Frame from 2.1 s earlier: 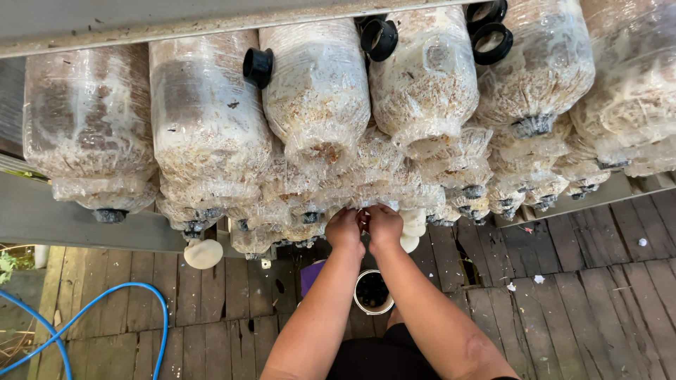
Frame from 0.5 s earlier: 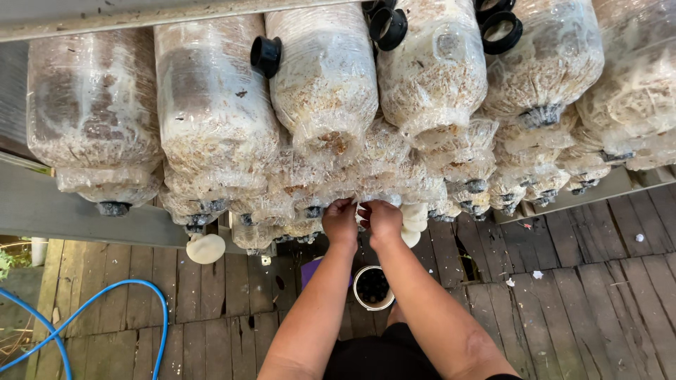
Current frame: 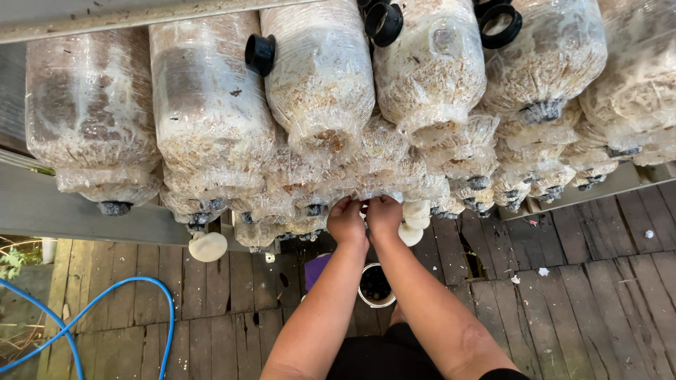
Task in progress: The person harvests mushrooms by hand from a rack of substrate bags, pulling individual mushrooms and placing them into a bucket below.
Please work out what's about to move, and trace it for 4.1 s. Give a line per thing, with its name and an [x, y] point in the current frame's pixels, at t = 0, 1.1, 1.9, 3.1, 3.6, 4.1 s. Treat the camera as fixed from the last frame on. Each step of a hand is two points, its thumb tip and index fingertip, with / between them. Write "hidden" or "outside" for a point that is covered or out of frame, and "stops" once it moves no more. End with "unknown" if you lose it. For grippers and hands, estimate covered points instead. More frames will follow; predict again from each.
right hand: [374, 199]/[368, 201] [362, 206]/[360, 201] [354, 200]/[355, 200] [360, 216]/[357, 201] [360, 208]/[359, 201] [368, 201]/[368, 199]

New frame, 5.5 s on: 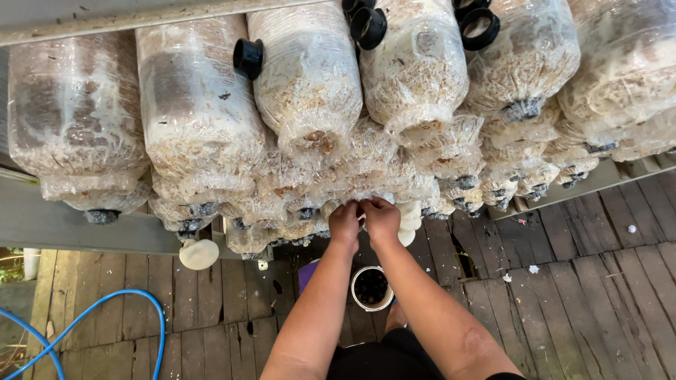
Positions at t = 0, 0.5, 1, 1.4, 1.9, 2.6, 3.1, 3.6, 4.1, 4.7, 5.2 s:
left hand: [356, 203]/[362, 208] [355, 202]/[359, 214] [354, 201]/[361, 210] [361, 197]/[363, 200] [366, 202]/[370, 205] [372, 205]/[377, 208] [361, 208]/[367, 211] [343, 203]/[337, 199] [345, 202]/[343, 203] [350, 201]/[343, 197] [332, 195]/[340, 203]
right hand: [362, 200]/[363, 201] [366, 202]/[365, 203] [370, 204]/[366, 200] [371, 200]/[374, 196] [374, 195]/[373, 199] [367, 197]/[370, 196] [370, 200]/[370, 202] [370, 197]/[370, 194] [373, 197]/[371, 195] [359, 199]/[362, 194] [346, 199]/[345, 197]

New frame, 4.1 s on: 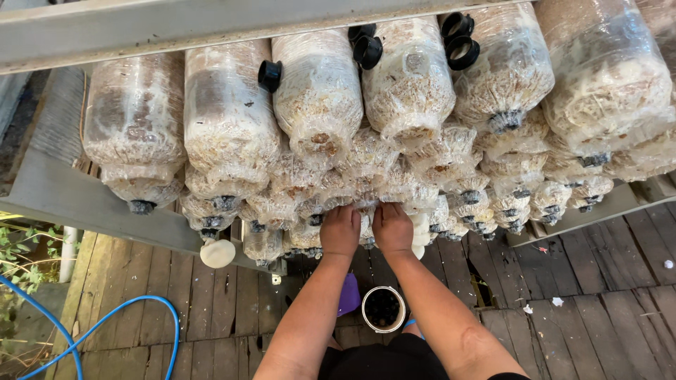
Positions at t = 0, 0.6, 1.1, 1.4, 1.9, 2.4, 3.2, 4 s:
left hand: [354, 210]/[352, 211] [359, 208]/[352, 205] [340, 199]/[348, 208] [335, 207]/[340, 207] [314, 241]/[317, 236] [308, 230]/[305, 222] [308, 221]/[308, 227] [312, 229]/[308, 235]
right hand: [381, 206]/[379, 204] [367, 206]/[370, 202] [354, 204]/[353, 203] [346, 199]/[346, 205] [338, 243]/[337, 243] [312, 229]/[309, 214] [315, 227]/[314, 221] [318, 218]/[323, 217]

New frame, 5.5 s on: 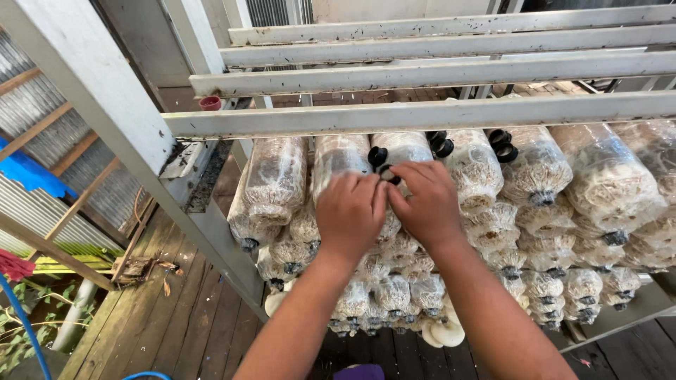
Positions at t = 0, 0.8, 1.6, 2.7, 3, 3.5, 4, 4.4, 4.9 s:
black plastic ring collar: [389, 174] [380, 158] stops
left hand: [384, 184]/[378, 181] [344, 196]/[348, 190] [369, 283]/[366, 285] [367, 279]/[368, 279] [370, 277]/[367, 271] [365, 277]/[363, 271] [371, 286]/[368, 297] [368, 294]/[365, 301] [371, 282]/[370, 294]
right hand: [387, 183]/[391, 170] [396, 196]/[399, 199] [377, 282]/[378, 277] [375, 276]/[372, 274] [374, 275]/[375, 273] [380, 274]/[379, 273] [377, 284]/[377, 284] [381, 285]/[378, 284] [377, 286]/[373, 287]

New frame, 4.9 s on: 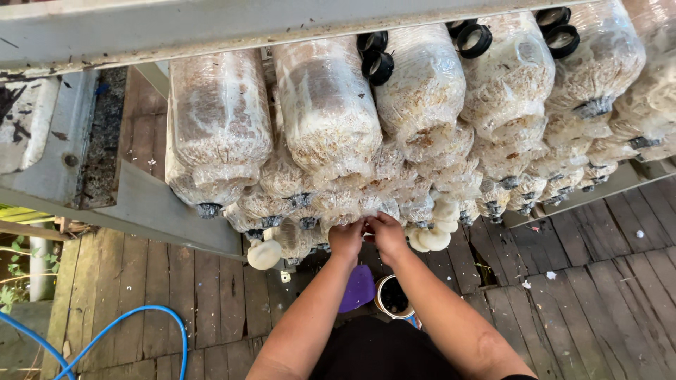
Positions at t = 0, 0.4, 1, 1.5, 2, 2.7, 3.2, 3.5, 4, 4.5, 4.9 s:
left hand: [365, 219]/[365, 230] [361, 219]/[360, 229] [360, 219]/[355, 225] [362, 218]/[361, 222] [354, 224]/[356, 222] [355, 222]/[362, 225] [354, 217]/[354, 226] [356, 211]/[353, 214] [355, 219]/[353, 219] [352, 221]/[350, 227] [363, 218]/[353, 230]
right hand: [370, 218]/[365, 218] [371, 223]/[367, 220] [376, 216]/[379, 214] [378, 215]/[378, 210] [381, 214]/[376, 208] [379, 208]/[377, 211] [378, 207]/[379, 216] [377, 204]/[378, 210] [381, 207]/[380, 209] [382, 210]/[374, 209] [372, 216]/[374, 213]

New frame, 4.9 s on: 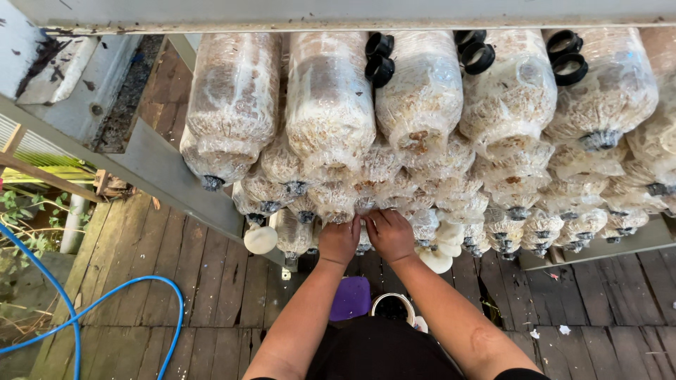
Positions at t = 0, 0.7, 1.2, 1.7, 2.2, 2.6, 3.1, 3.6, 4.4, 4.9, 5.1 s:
left hand: [359, 218]/[348, 228] [363, 216]/[359, 221] [362, 219]/[358, 212] [355, 220]/[350, 219] [346, 225]/[346, 231] [355, 224]/[350, 225] [371, 218]/[372, 219] [369, 220]/[370, 222] [368, 216]/[370, 222] [372, 219]/[373, 225] [374, 218]/[375, 224]
right hand: [367, 217]/[370, 214] [369, 216]/[369, 212] [370, 218]/[371, 215] [371, 214]/[371, 211] [373, 212]/[373, 210] [376, 214]/[378, 209] [377, 211]/[379, 210] [375, 211]/[378, 209] [371, 212]/[376, 222] [371, 217]/[379, 222] [372, 218]/[382, 223]

